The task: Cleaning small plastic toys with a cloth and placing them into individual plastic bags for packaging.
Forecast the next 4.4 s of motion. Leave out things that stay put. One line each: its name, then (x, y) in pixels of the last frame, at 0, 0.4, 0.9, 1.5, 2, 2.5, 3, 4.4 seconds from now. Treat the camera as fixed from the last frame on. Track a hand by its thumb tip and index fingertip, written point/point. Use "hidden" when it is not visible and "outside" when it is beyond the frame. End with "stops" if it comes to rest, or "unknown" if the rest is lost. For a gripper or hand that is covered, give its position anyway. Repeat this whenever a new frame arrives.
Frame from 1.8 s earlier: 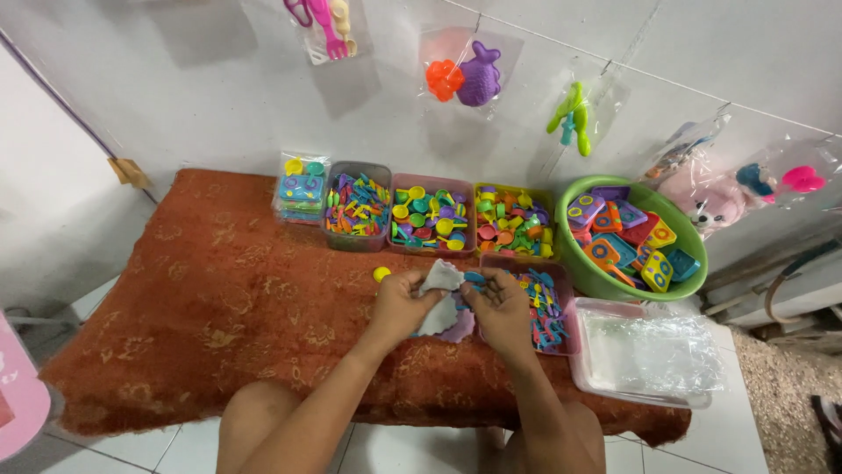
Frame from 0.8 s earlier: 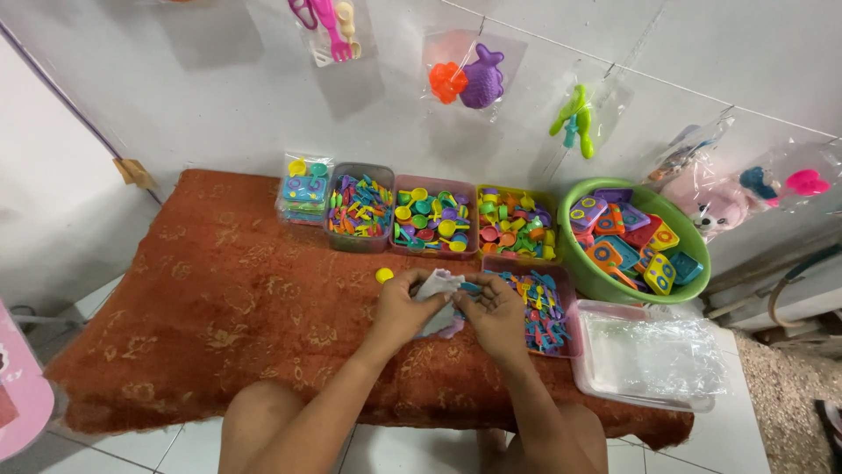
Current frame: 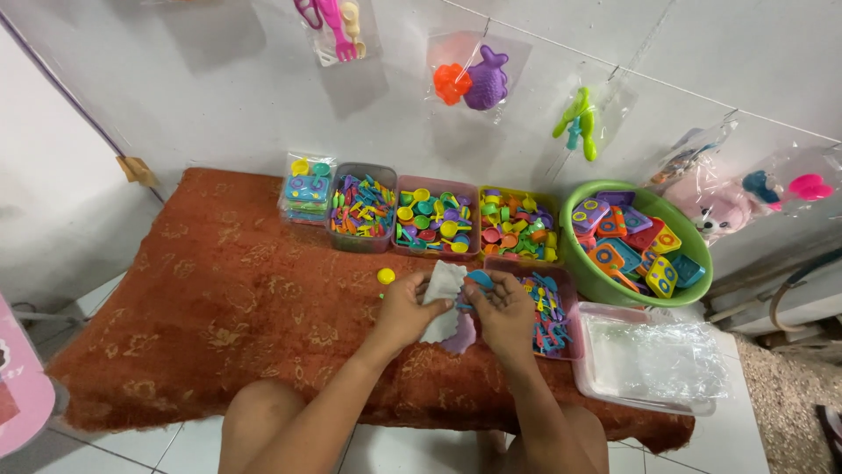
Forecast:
purple and white cloth: (447, 309) (442, 302) (439, 297) (368, 251) (356, 257) (331, 280) (333, 300) (308, 304)
small blue toy knife: (479, 280) (475, 280) (479, 277) (441, 290) stops
clear plastic bag: hidden hidden hidden hidden hidden hidden (657, 357) (681, 364)
left hand: (451, 305)/(446, 278) (444, 304)/(444, 276) (434, 299)/(437, 277) (356, 241)/(348, 236) (350, 245)/(335, 235) (318, 269)/(291, 250) (323, 277)/(284, 251) (377, 246)/(362, 223)
right hand: (467, 289)/(479, 271) (456, 301)/(475, 264) (473, 283)/(479, 269) (452, 290)/(470, 275) (464, 313)/(465, 303) (608, 318)/(623, 319) (594, 347)/(599, 334) (646, 323)/(652, 324)

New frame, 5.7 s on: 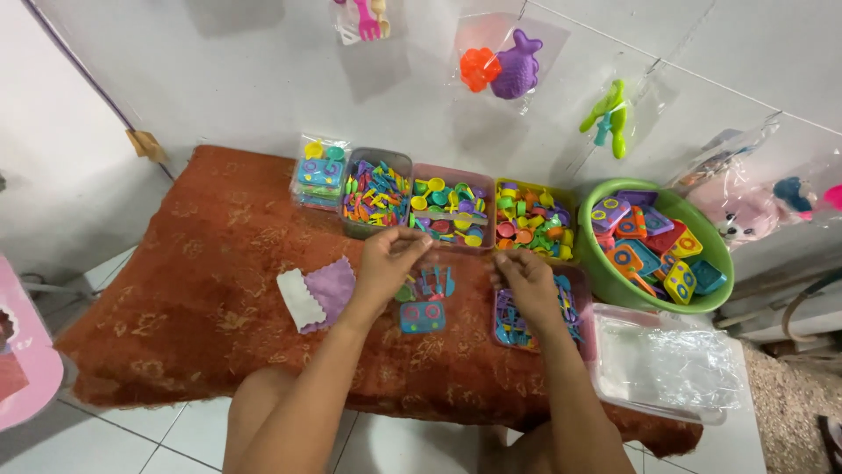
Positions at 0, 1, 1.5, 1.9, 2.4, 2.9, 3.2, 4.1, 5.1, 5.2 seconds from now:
blue toy stove with red burners: (422, 316) (461, 282) (477, 272) (495, 279) (480, 266) (506, 239) (517, 238) (502, 262) stops
clear plastic bag: (450, 270) (420, 229) (447, 284) (477, 285) (458, 298) (461, 302) (457, 315) (468, 321) stops
left hand: (433, 244)/(429, 237) (410, 230)/(404, 228) (491, 298)/(482, 262) (474, 276)/(465, 270) (466, 277)/(466, 280) (466, 297)/(464, 291) (482, 309)/(481, 303) stops
right hand: (500, 257)/(495, 256) (458, 295)/(466, 257) (490, 260)/(475, 264) (501, 256)/(493, 268) (483, 255)/(479, 259) (514, 239)/(503, 220) (523, 241)/(540, 196) (512, 261)/(512, 224) stops

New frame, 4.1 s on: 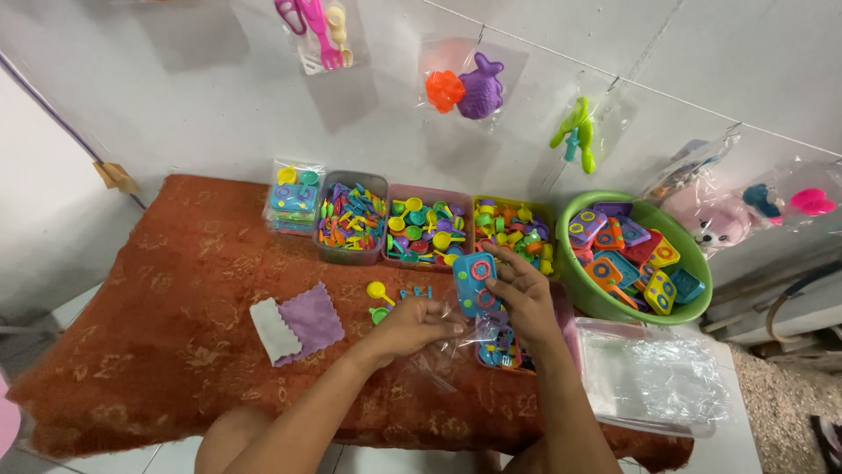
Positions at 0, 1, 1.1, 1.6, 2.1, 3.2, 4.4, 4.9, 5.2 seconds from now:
blue toy stove with red burners: (476, 283) (477, 287) (478, 289) (475, 294) (478, 296) (465, 303) (453, 299) stops
left hand: (461, 329)/(459, 325) (460, 328)/(456, 322) (460, 328)/(459, 322) (458, 326)/(456, 319) (453, 325)/(453, 319) (455, 320)/(455, 316) (448, 304)/(447, 304) stops
right hand: (488, 281)/(485, 243) (485, 283)/(485, 246) (485, 283)/(484, 247) (482, 287)/(480, 252) (482, 287)/(479, 256) (465, 297)/(466, 273) (466, 289)/(468, 274) (464, 292)/(466, 282) (465, 296)/(468, 279)

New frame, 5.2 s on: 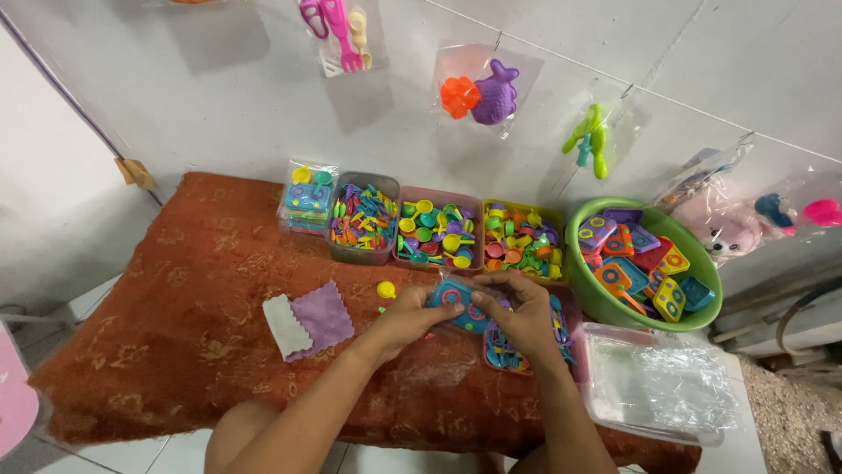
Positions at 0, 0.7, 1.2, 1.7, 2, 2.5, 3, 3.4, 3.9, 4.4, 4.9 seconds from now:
blue toy stove with red burners: (460, 304) (457, 309) (455, 306) (451, 304) (453, 305) (450, 292) (409, 263) (411, 261) (432, 310) (439, 296) (450, 304)
clear plastic bag: (447, 332) (449, 330) (450, 325) (445, 315) (447, 316) (447, 312) (408, 281) (412, 284) (438, 283) (440, 313) (446, 313)
left hand: (459, 306)/(457, 305) (462, 303)/(456, 307) (452, 289)/(455, 293) (452, 281)/(453, 284) (450, 286)/(452, 284) (446, 290)/(445, 278) (405, 244)/(403, 242) (404, 243)/(403, 249) (435, 270)/(440, 259) (438, 284)/(442, 278) (452, 333)/(451, 297)
right hand: (474, 296)/(478, 280) (464, 307)/(470, 284) (467, 302)/(471, 289) (469, 288)/(467, 291) (468, 285)/(464, 287) (493, 265)/(475, 267) (420, 302)/(431, 310) (466, 272)/(455, 273) (423, 314)/(443, 262) (451, 286)/(450, 283) (474, 292)/(474, 288)

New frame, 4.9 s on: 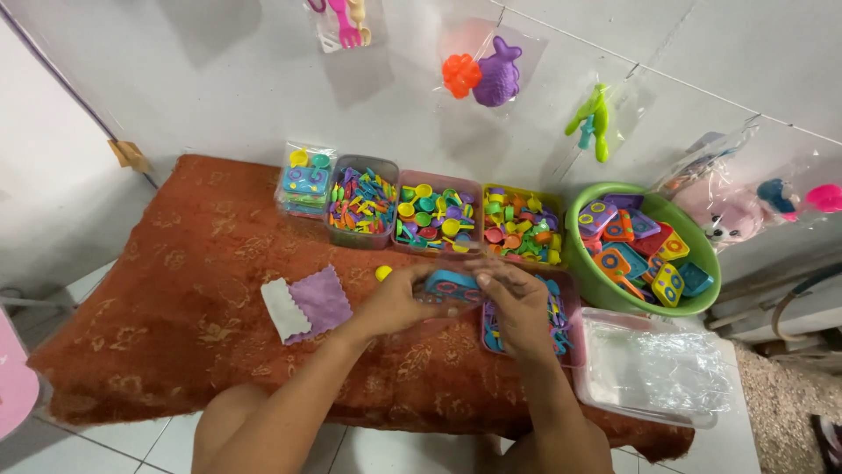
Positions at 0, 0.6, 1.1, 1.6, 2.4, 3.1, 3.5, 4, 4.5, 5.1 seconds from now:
blue toy stove with red burners: (451, 287) (465, 294) (462, 308) (435, 345) (414, 366) (412, 335) (406, 327) (402, 324) (429, 359) (429, 360)
clear plastic bag: (447, 296) (466, 287) (464, 290) (453, 309) (421, 340) (428, 294) (414, 298) (414, 293) (441, 317) (442, 321)
small red toy utensil: (431, 312) (431, 312) (431, 312) (431, 312) (431, 312) (431, 312) hidden hidden hidden (499, 236)
left hand: (454, 316)/(452, 281) (440, 320)/(448, 304) (449, 320)/(455, 297) (439, 291)/(444, 305) (442, 302)/(451, 305) (447, 283)/(450, 244) (428, 269)/(432, 261) (428, 273)/(434, 262) (451, 302)/(457, 292) (458, 287)/(461, 280)
right hand: (476, 275)/(476, 271) (493, 286)/(497, 288) (494, 278)/(494, 279) (500, 271)/(494, 258) (454, 327)/(445, 278) (474, 254)/(468, 261) (434, 300)/(442, 304) (431, 307)/(431, 302) (484, 272)/(483, 257) (507, 243)/(520, 231)

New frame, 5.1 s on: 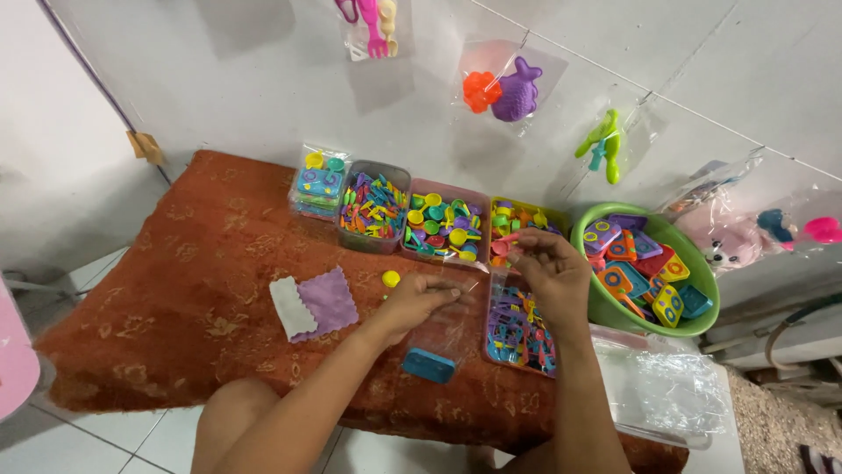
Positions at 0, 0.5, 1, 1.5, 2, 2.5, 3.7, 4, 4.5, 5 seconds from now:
blue toy stove with red burners: (429, 365) (427, 361) (428, 362) (436, 358) (435, 358) (434, 358) (433, 358) (434, 358) (438, 330) (453, 325)
clear plastic bag: (443, 327) (442, 326) (445, 324) (449, 320) (449, 321) (449, 321) (448, 323) (449, 323) (447, 304) (456, 311)
small red toy utensil: (508, 245) (478, 265) (474, 273) (477, 274) (478, 278) (478, 281) (478, 281) (469, 286) (464, 282) (488, 277)
left hand: (461, 293)/(464, 287) (465, 297)/(468, 290) (462, 306)/(467, 294) (466, 309)/(471, 291) (464, 312)/(470, 290) (462, 315)/(467, 291) (460, 310)/(466, 283) (460, 304)/(465, 285) (453, 299)/(459, 278) (457, 342)/(463, 306)
right hand: (512, 253)/(525, 242) (485, 272)/(482, 265) (482, 280)/(481, 274) (487, 285)/(483, 278) (491, 283)/(488, 273) (491, 284)/(486, 276) (490, 283)/(485, 276) (481, 285)/(476, 286) (471, 281)/(466, 272) (504, 272)/(496, 276)

